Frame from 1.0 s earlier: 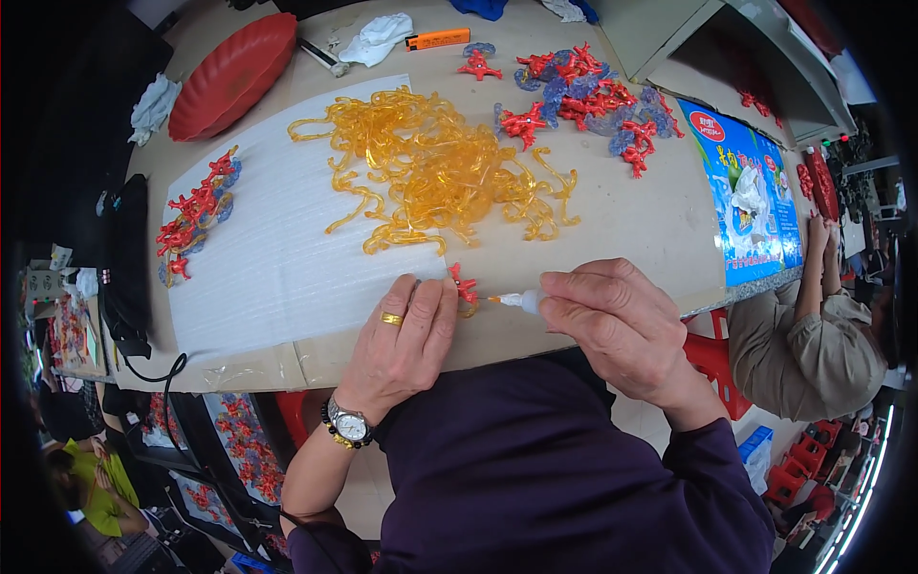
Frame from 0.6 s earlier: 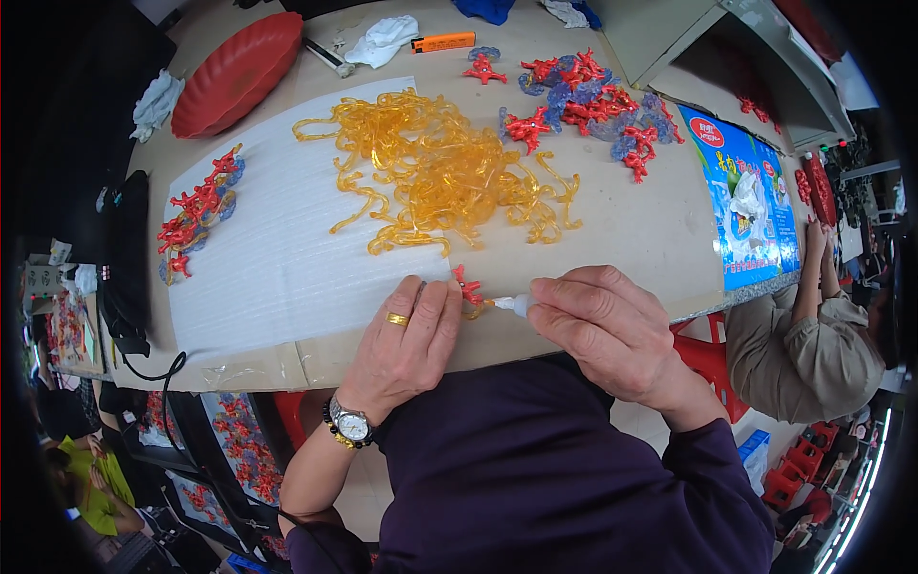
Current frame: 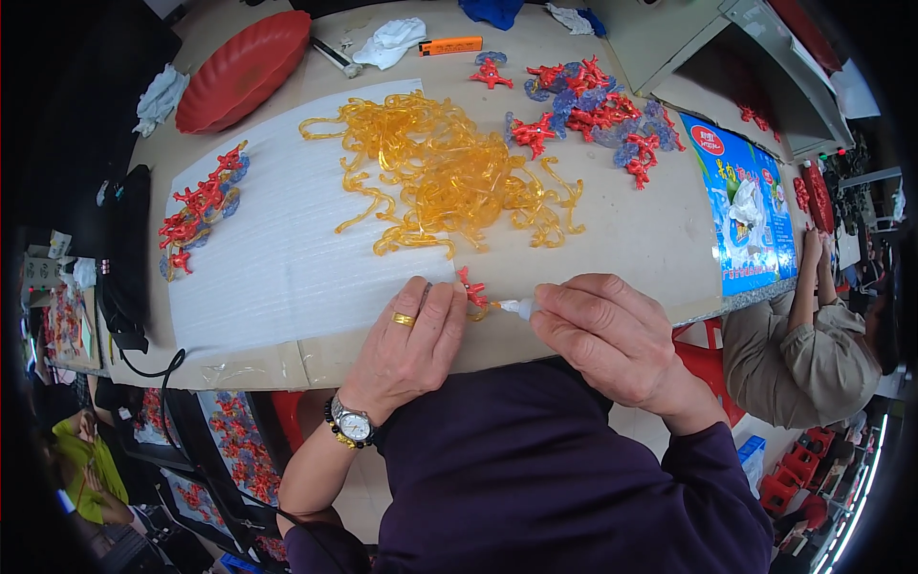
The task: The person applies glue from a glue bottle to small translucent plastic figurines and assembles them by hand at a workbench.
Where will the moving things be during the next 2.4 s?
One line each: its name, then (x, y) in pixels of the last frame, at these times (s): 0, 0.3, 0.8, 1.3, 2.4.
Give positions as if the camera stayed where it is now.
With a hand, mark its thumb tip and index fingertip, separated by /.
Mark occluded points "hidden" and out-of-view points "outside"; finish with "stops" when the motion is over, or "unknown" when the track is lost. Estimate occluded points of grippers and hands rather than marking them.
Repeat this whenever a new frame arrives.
right hand: (553, 326)/(552, 317) (551, 329)/(551, 319) (548, 327)/(549, 321) (548, 328)/(545, 320) (542, 337)/(536, 335)

